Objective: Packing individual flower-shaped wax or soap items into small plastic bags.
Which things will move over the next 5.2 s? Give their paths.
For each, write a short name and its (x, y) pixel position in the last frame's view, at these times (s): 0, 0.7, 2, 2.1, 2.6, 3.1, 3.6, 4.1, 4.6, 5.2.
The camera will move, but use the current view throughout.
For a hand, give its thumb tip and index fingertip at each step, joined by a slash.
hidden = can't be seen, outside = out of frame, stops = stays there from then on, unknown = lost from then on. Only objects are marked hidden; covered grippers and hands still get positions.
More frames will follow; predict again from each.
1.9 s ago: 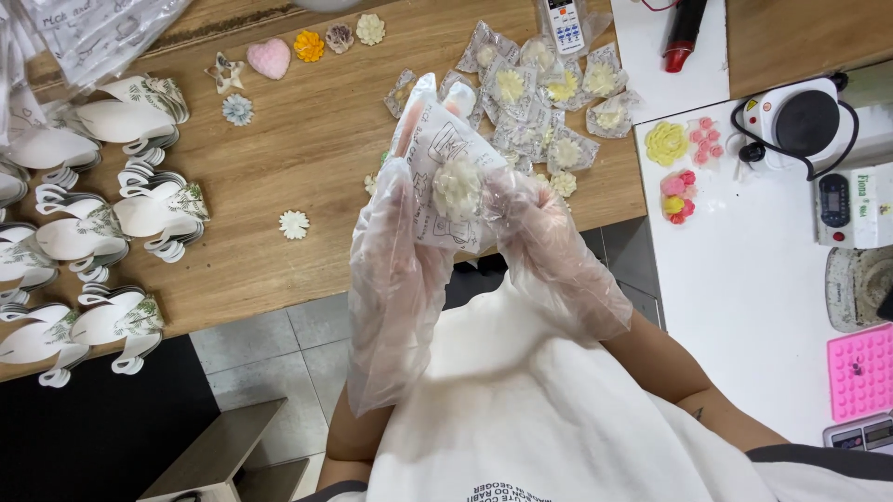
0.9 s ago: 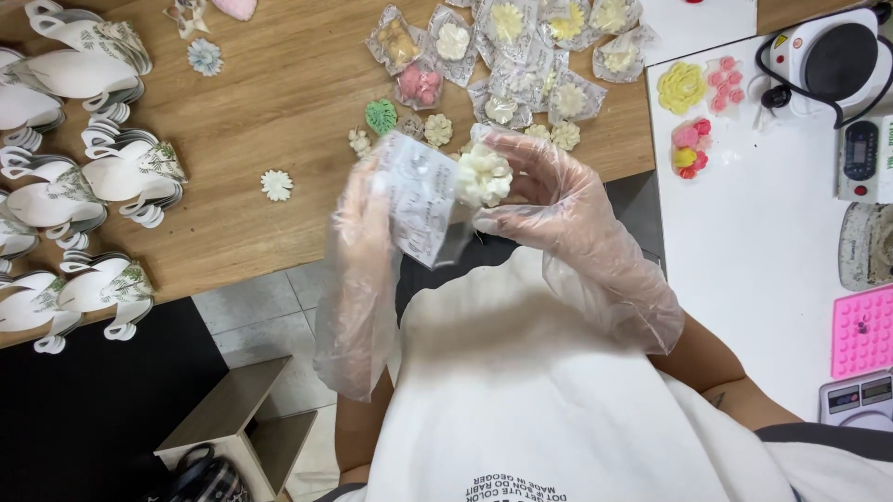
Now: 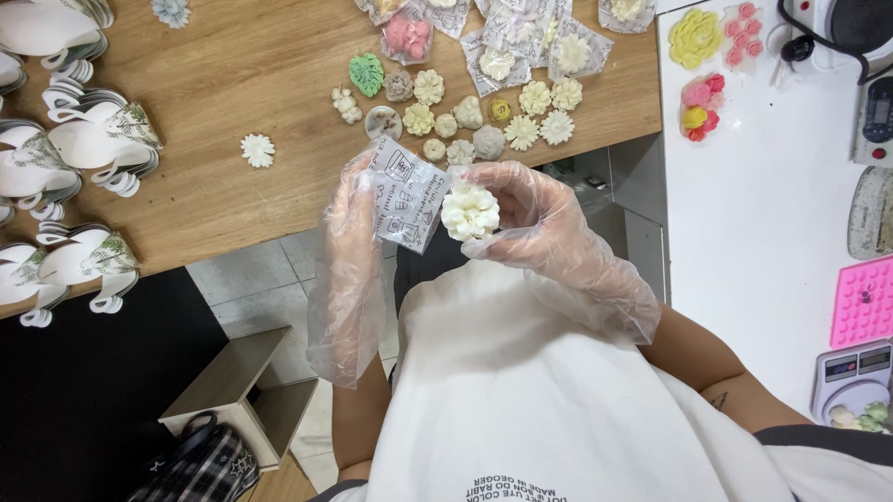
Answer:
cream ruffled wax flower: (470, 212) (601, 127) hidden hidden hidden hidden (590, 145) stops
small printed plastic bag: (406, 194) (413, 197) (466, 136) (468, 144) (463, 172) (451, 191) (343, 297) outside outside hidden
left hand: (367, 179)/(378, 153) (371, 179)/(381, 157) (409, 154)/(432, 124) (392, 153)/(402, 114) (417, 165)/(414, 102) (415, 187)/(424, 167) (281, 329)/(268, 275) outside outside outside
right hand: (475, 250)/(469, 180) (587, 140)/(612, 105) (497, 129)/(496, 118) (494, 125)/(492, 112) (487, 110)/(476, 92) (484, 160)/(484, 145) (421, 246)/(381, 234) unknown

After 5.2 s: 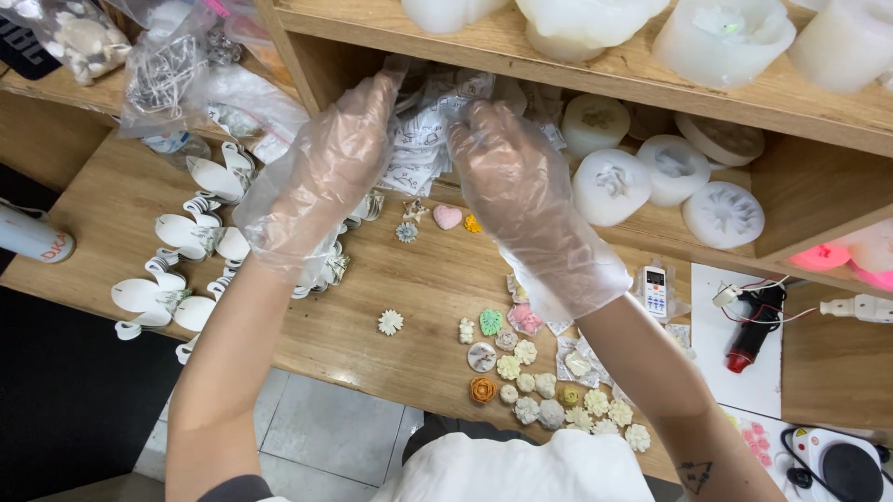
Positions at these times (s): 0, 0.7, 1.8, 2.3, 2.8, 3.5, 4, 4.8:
small printed plastic bag: hidden hidden hidden (608, 339) (608, 339) (615, 338) (644, 323) (582, 314)
left hand: (378, 107)/(390, 79) (391, 100)/(387, 45) unknown
right hand: (475, 156)/(452, 118) (442, 134)/(439, 121) (640, 292)/(649, 287) (644, 345)/(647, 339) (598, 372)/(608, 371) (606, 345)/(610, 351) (633, 354)/(634, 351) (576, 388)/(582, 357)

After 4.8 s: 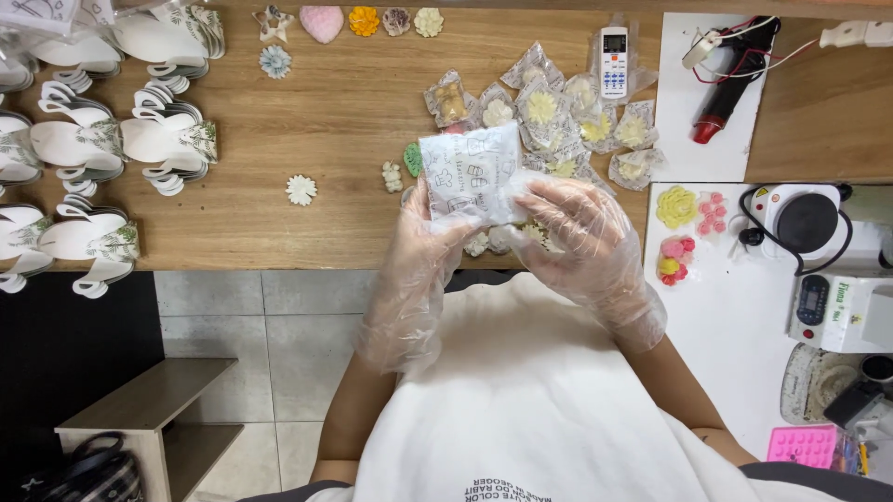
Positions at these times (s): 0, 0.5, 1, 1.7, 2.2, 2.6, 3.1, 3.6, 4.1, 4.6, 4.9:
small printed plastic bag: (472, 176) (478, 172) (515, 225) (516, 207) (512, 213) (509, 211) (461, 184) (419, 187) (383, 210) (379, 225) (415, 212)
white and purple wax daisy: hidden hidden (472, 237) (485, 207) (487, 216) (490, 206) (529, 193) (507, 195) (463, 196) (447, 192) (487, 188)
left hand: (477, 221)/(464, 159) (479, 216)/(453, 165) (480, 227)/(475, 218) (462, 195)/(475, 171) (454, 197)/(470, 172) (470, 194)/(488, 167) (390, 171)/(409, 140) (371, 187)/(377, 155) (343, 210)/(351, 186) (340, 230)/(347, 211) (372, 210)/(382, 187)
right hand: (521, 229)/(517, 196) (542, 202)/(548, 191) (549, 208)/(546, 195) (549, 227)/(568, 206) (541, 240)/(539, 224) (515, 234)/(500, 211) (549, 202)/(548, 186) (524, 206)/(517, 168) (476, 239)/(468, 168) (451, 225)/(457, 162) (484, 223)/(494, 157)

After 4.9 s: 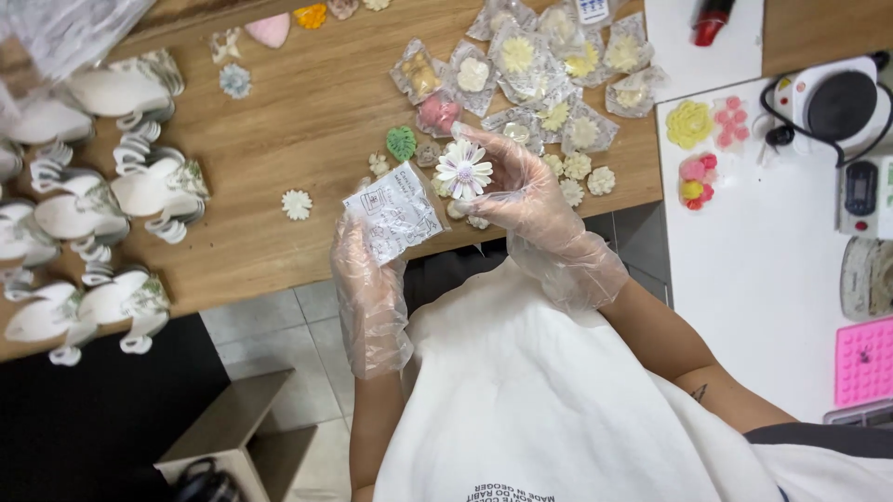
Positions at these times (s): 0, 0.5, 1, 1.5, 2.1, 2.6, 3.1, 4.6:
small printed plastic bag: (393, 212) (499, 162) (595, 172) (628, 189) (646, 202) (650, 206) (637, 193) (405, 191)
white and purple wax daisy: (463, 170) (616, 153) (731, 201) (780, 228) outside outside outside (701, 122)
left hand: (357, 214)/(363, 187) (469, 145)/(481, 122) (583, 153)/(582, 153) (629, 162)/(618, 167) (651, 171)/(643, 174) (651, 175)/(644, 176) (633, 167)/(633, 162) (366, 185)/(380, 160)
right hand: (467, 208)/(465, 133) (592, 186)/(631, 119) (694, 218)/(741, 178) (748, 236)/(788, 218) outside outside outside (653, 169)/(735, 55)

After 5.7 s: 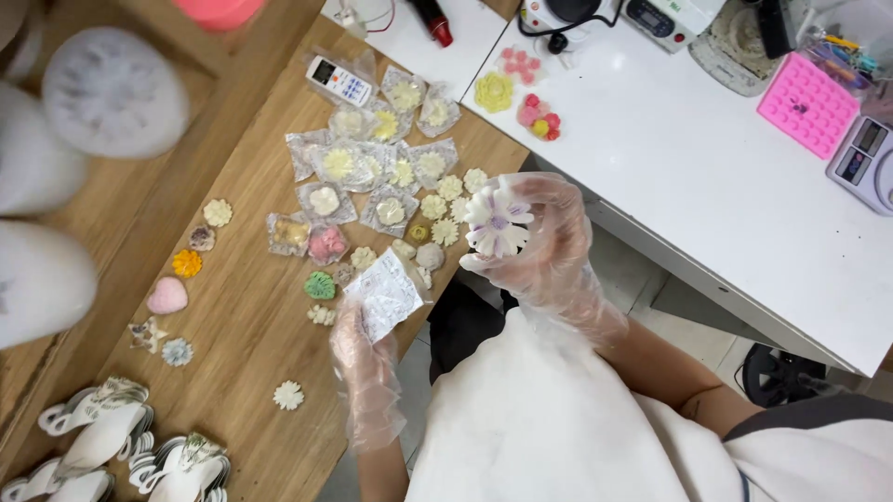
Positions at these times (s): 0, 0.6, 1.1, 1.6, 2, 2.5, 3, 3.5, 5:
small printed plastic bag: (384, 294) (508, 149) (547, 110) (551, 109) (440, 166) (340, 328) (349, 340) (359, 312) hidden
white and purple wax daisy: (498, 220) (770, 53) (796, 52) (839, 58) stops
left hand: (352, 300)/(358, 286) (479, 146)/(482, 143) (523, 95)/(526, 96) (528, 99)/(528, 93) (426, 183)/(405, 167) (314, 359)/(265, 349) (338, 344)/(312, 331) (330, 325)/(325, 325) outside
right hand: (472, 263)/(518, 186) (739, 54)/(780, 34) (780, 49)/(814, 37) (732, 67)/(744, 61) (497, 142)/(488, 134) (365, 300)/(331, 252) (354, 310)/(332, 301) (343, 295)/(330, 291) outside

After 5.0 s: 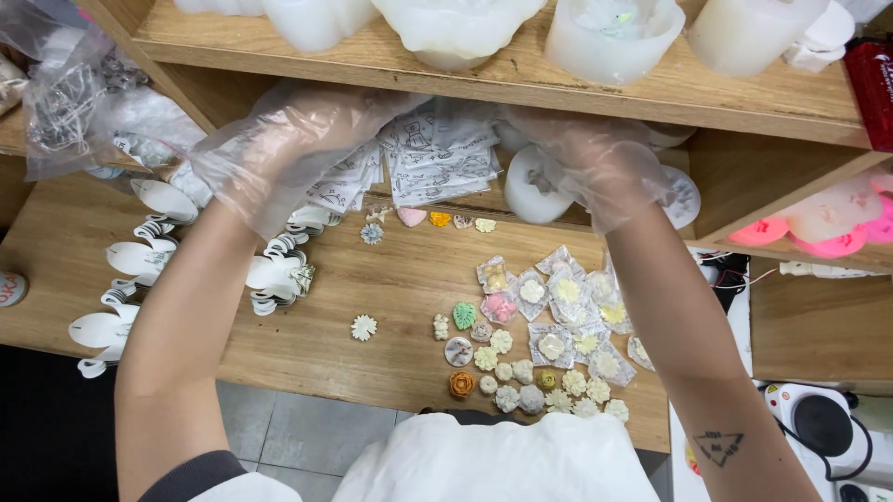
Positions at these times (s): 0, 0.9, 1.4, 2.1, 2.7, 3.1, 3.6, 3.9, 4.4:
printed bag with pale yellow flower: (608, 365) (608, 365) (608, 365) (621, 377) (581, 344) (552, 345) (516, 348) (521, 358) (529, 362)
left hand: (370, 89)/(426, 85) (442, 177)/(447, 151) (547, 368)/(548, 362) (576, 403)/(574, 394) (586, 353)/(558, 326) (564, 357)/(560, 337) (536, 375)/(530, 358) (558, 387)/(535, 332) (556, 387)/(537, 334)

